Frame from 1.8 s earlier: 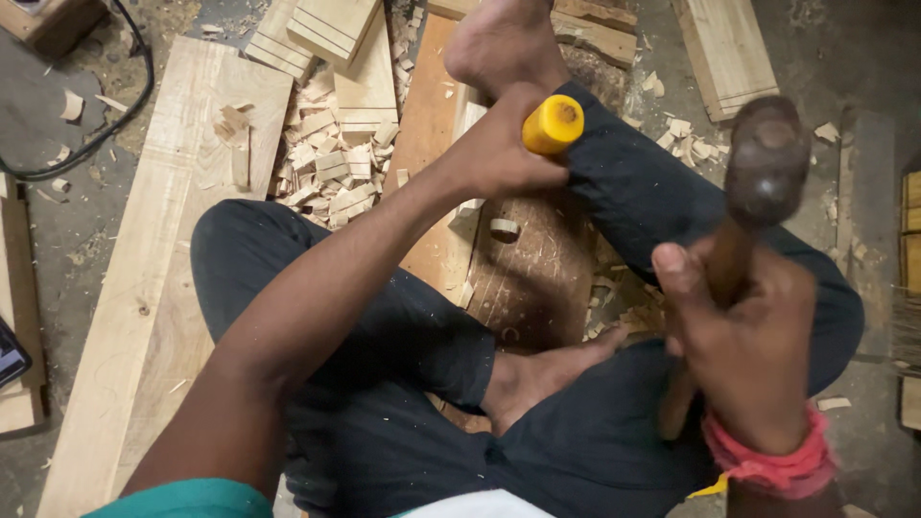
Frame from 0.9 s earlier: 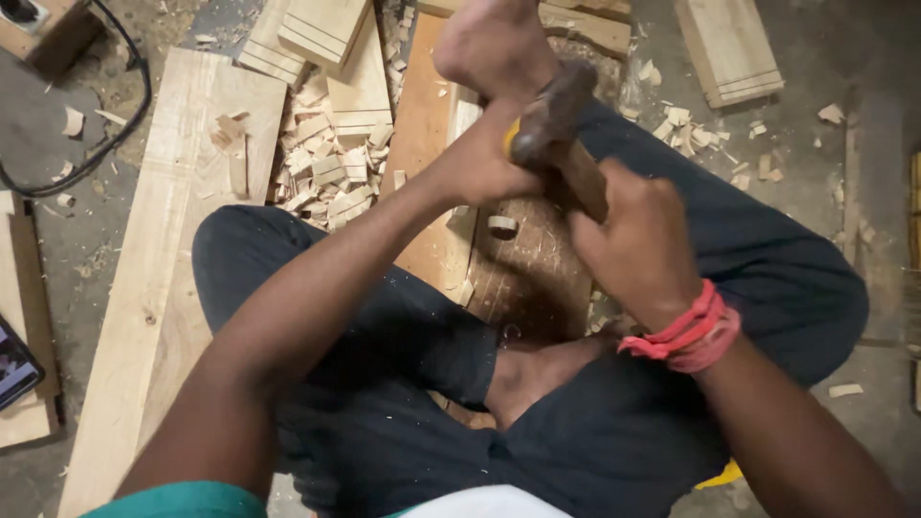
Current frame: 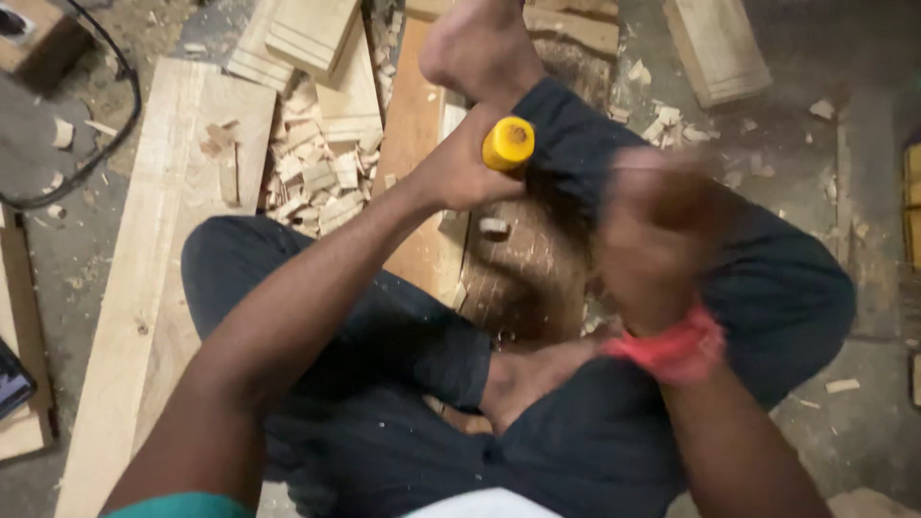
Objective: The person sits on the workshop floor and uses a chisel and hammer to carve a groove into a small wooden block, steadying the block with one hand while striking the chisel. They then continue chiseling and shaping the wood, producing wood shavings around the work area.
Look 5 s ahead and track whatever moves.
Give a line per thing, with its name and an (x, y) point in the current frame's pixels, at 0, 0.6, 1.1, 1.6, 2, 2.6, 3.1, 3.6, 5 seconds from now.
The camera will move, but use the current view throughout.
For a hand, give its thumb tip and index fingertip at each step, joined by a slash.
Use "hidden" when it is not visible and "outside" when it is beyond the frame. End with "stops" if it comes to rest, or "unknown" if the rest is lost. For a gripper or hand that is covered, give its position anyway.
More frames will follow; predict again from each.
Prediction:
ball-peen hammer with wooden handle: (691, 194) (652, 212) (692, 220) (701, 172) (673, 146) (699, 139) (635, 152) (575, 175) (589, 178)
yellow-handled chisel: (499, 151) (508, 149) (527, 139) (524, 144) (505, 145) (517, 149) (505, 164) (510, 159) (498, 160)
left hand: (517, 186)/(526, 146) (534, 188)/(536, 140) (547, 176)/(544, 122) (545, 181)/(543, 124) (538, 182)/(540, 133) (536, 190)/(537, 130) (528, 201)/(534, 166) (533, 200)/(541, 167) (525, 198)/(531, 161)
right hand: (563, 159)/(591, 172) (601, 207)/(625, 226) (633, 220)/(651, 252) (623, 169)/(649, 204) (608, 151)/(636, 171) (638, 152)/(673, 181) (598, 171)/(611, 166) (577, 188)/(582, 166) (565, 192)/(569, 169)

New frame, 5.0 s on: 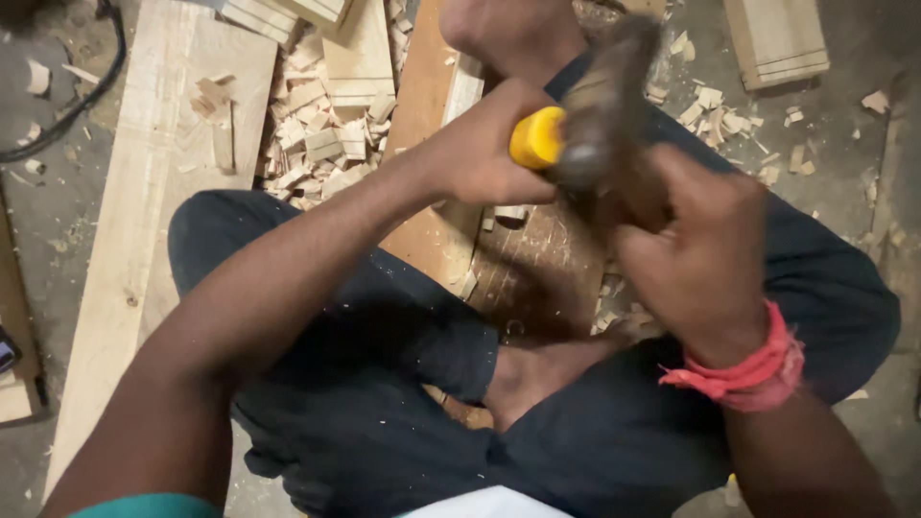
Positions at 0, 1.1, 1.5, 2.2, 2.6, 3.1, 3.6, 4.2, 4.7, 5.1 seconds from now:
ball-peen hammer with wooden handle: (633, 180) (721, 187) (637, 188) (594, 184) (579, 174) (633, 187) (669, 185) (669, 240) (596, 227) (562, 186)
yellow-handled chisel: (525, 144) (530, 148) (524, 152) (517, 149) (503, 147) (508, 149) (506, 152) (397, 92) (410, 128) (420, 144)
left hand: (552, 189)/(561, 148) (553, 195)/(562, 137) (546, 198)/(546, 169) (548, 198)/(549, 172) (533, 192)/(547, 153) (529, 191)/(530, 163) (516, 198)/(509, 174) (450, 153)/(424, 120) (436, 171)/(434, 152) (450, 193)/(468, 140)
right hand: (604, 193)/(611, 167) (659, 197)/(680, 198) (621, 213)/(628, 191) (589, 204)/(604, 183) (565, 187)/(582, 173) (601, 191)/(612, 185) (593, 182)/(616, 182) (622, 232)/(663, 254) (592, 267)/(601, 264) (584, 248)/(613, 224)

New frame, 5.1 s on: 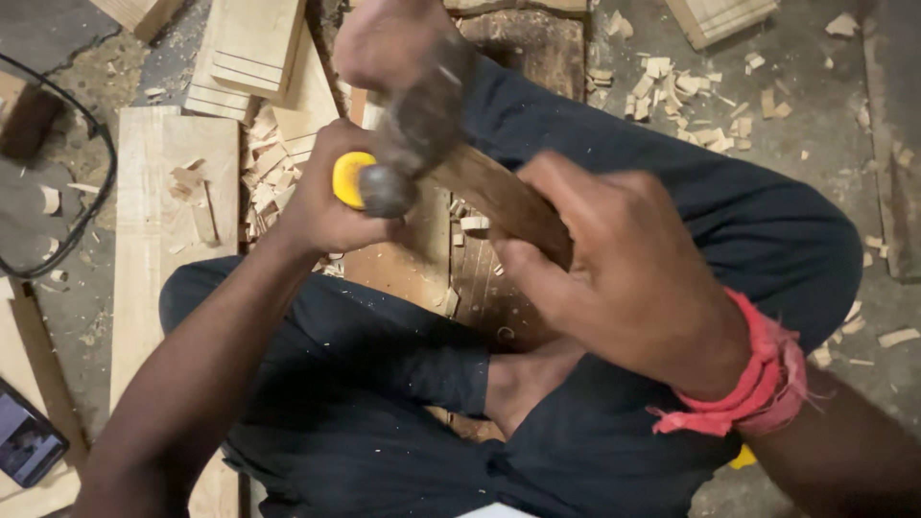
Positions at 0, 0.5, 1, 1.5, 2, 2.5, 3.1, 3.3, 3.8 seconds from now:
ball-peen hammer with wooden handle: (489, 191) (407, 176) (497, 280) (500, 326) (515, 367) (525, 375) stops
yellow-handled chisel: (353, 183) (346, 190) (332, 161) (345, 180) (358, 156) (409, 172) hidden hidden hidden
left hand: (392, 221)/(398, 169) (368, 203)/(357, 133) (364, 205)/(358, 139) (407, 233)/(423, 163) (420, 180)/(402, 150) (457, 189)/(443, 162) (445, 204)/(440, 170) (443, 200)/(434, 163) (445, 195)/(430, 153)
right hand: (499, 247)/(520, 218) (440, 200)/(452, 168) (462, 271)/(481, 192) (381, 50)/outside (361, 24)/outside (525, 215)/(535, 163) (257, 187)/(259, 46) (246, 190)/(248, 65) (268, 185)/(250, 51)

